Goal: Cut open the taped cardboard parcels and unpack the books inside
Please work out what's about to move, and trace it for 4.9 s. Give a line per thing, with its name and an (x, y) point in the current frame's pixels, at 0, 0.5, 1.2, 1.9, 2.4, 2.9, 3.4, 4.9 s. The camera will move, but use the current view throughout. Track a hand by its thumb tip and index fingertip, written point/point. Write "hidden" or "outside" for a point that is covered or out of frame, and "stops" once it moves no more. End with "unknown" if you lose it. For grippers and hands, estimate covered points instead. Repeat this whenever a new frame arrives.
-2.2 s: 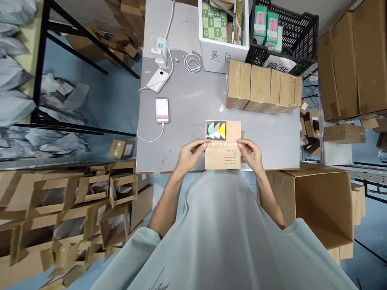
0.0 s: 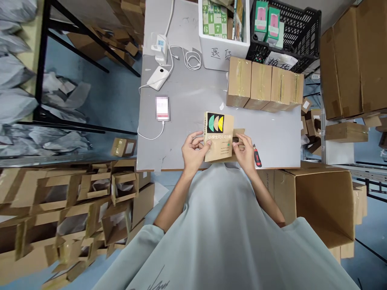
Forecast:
tan book with colorful cover design: (218, 137) (226, 135) (221, 137) (230, 145) (232, 154) (229, 140) (222, 113) (238, 21)
left hand: (212, 141)/(202, 134) (226, 152)/(220, 134) (218, 142)/(216, 145) (220, 144)/(216, 135) (220, 149)/(217, 150) (221, 147)/(218, 131) (212, 116)/(210, 111) (216, 153)/(209, 147)
right hand: (230, 143)/(232, 135) (230, 141)/(227, 136) (231, 141)/(235, 131) (241, 143)/(232, 143) (237, 152)/(233, 144) (242, 136)/(235, 136) (234, 119)/(232, 108) (240, 148)/(240, 144)

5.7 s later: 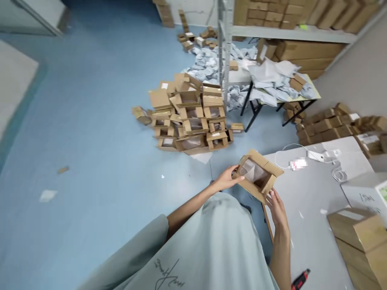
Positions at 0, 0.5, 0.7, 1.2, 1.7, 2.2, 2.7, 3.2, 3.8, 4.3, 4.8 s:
open cardboard box with plastic padding: (256, 175) (189, 145) (163, 138) (119, 109) (98, 86) (97, 74) hidden hidden hidden hidden hidden
left hand: (244, 178)/(242, 166) (178, 156)/(177, 151) (151, 150)/(153, 149) (103, 121)/(105, 122) (77, 92)/(86, 95) (104, 103)/(112, 99) (173, 158)/(185, 156) (227, 241)/(237, 242) (319, 272)/(316, 270) outside outside
right hand: (272, 191)/(269, 185) (209, 151)/(212, 151) (182, 138)/(188, 140) (136, 109)/(146, 111) (116, 84)/(129, 89) (114, 90)/(127, 100) (170, 164)/(181, 163) (230, 275)/(230, 248) outside outside outside

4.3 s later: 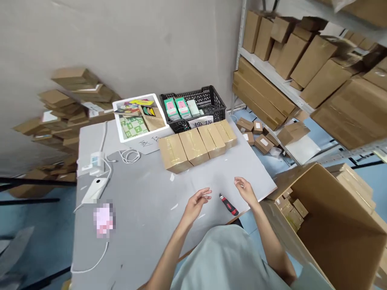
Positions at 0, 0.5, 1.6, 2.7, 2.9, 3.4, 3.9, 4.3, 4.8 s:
small taped parcel with white label: (227, 134) (226, 131) (241, 153) (182, 224) (185, 222) (184, 221) (187, 222) (188, 216) (186, 215)
left hand: (208, 196)/(210, 189) (222, 159)/(221, 158) (205, 209)/(208, 201) (165, 242)/(166, 233) (162, 242)/(164, 232) (173, 242)/(170, 227) (171, 235)/(172, 229) (171, 239)/(174, 233) (173, 244)/(175, 236)
right hand: (234, 181)/(233, 180) (224, 143)/(226, 138) (240, 165)/(247, 160) (206, 225)/(196, 209) (205, 228)/(207, 200) (197, 224)/(202, 209) (205, 211)/(206, 208) (210, 211)/(210, 211) (210, 218)/(208, 213)

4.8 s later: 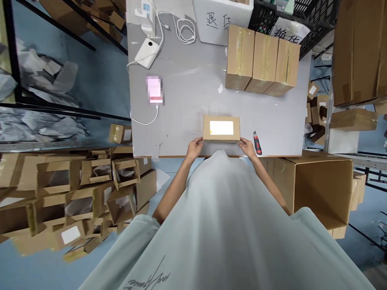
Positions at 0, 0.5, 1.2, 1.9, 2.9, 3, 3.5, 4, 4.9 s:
small taped parcel with white label: (221, 129) (220, 134) (221, 134) (221, 131) (220, 130) (220, 133) (221, 132) (230, 129) (223, 140)
left hand: (203, 142)/(204, 138) (201, 135)/(201, 134) (200, 135)/(202, 133) (205, 137)/(203, 131) (203, 136)/(202, 133) (202, 134)/(201, 132) (199, 130)/(201, 130) (213, 131)/(213, 131) (213, 133)/(215, 126)
right hand: (237, 143)/(236, 139) (238, 135)/(237, 135) (239, 133)/(237, 134) (237, 134)/(236, 132) (236, 135)/(238, 131) (238, 133)/(238, 130) (239, 131)/(238, 130) (250, 134)/(249, 132) (239, 145)/(238, 144)

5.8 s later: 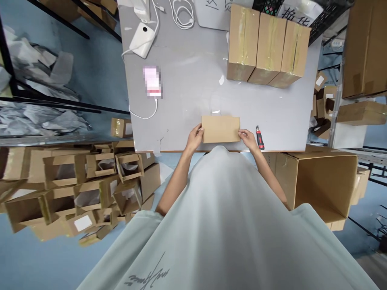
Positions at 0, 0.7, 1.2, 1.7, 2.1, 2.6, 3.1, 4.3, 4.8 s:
small taped parcel with white label: (221, 130) (219, 131) (220, 128) (222, 129) (215, 129) (200, 130) (219, 131) stops
taped cardboard parcel: (243, 42) (243, 42) (243, 42) (243, 42) (243, 42) (243, 42) (243, 42) (237, 44) (255, 46)
taped cardboard parcel: (269, 48) (269, 48) (269, 48) (269, 48) (269, 48) (269, 48) (269, 48) (263, 52) (283, 52)
taped cardboard parcel: (293, 54) (293, 54) (293, 54) (293, 54) (293, 54) (293, 54) (293, 54) hidden (309, 56)
left hand: (204, 128)/(204, 124) (205, 130)/(203, 126) (203, 128)/(203, 124) (211, 125)/(211, 121) (207, 129)/(204, 121) (180, 133)/(179, 126) (203, 132)/(206, 128) (229, 54)/(218, 49) (244, 62)/(234, 56)
right hand: (237, 132)/(237, 131) (237, 131)/(235, 133) (239, 128)/(240, 129) (230, 129)/(233, 127) (228, 128)/(229, 128) (218, 134)/(218, 133) (233, 135)/(234, 134) unknown

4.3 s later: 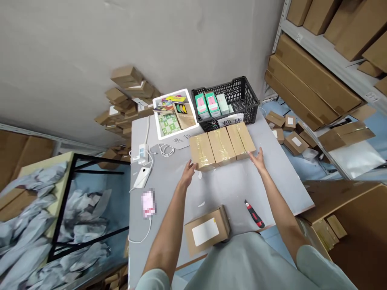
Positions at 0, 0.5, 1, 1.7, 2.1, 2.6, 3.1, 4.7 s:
small taped parcel with white label: (207, 230) (207, 230) (207, 230) (207, 230) (209, 231) (207, 230) (200, 236) (201, 236)
taped cardboard parcel: (202, 151) (213, 148) (221, 144) stops
taped cardboard parcel: (221, 146) (233, 142) (240, 138) stops
red and black utility knife: (254, 214) (254, 214) (254, 214) (247, 211) (229, 217) (230, 224) (212, 222) hidden
left hand: (198, 161)/(192, 158) (211, 159)/(205, 155) (220, 170)/(215, 167) (192, 220)/(192, 216) unknown

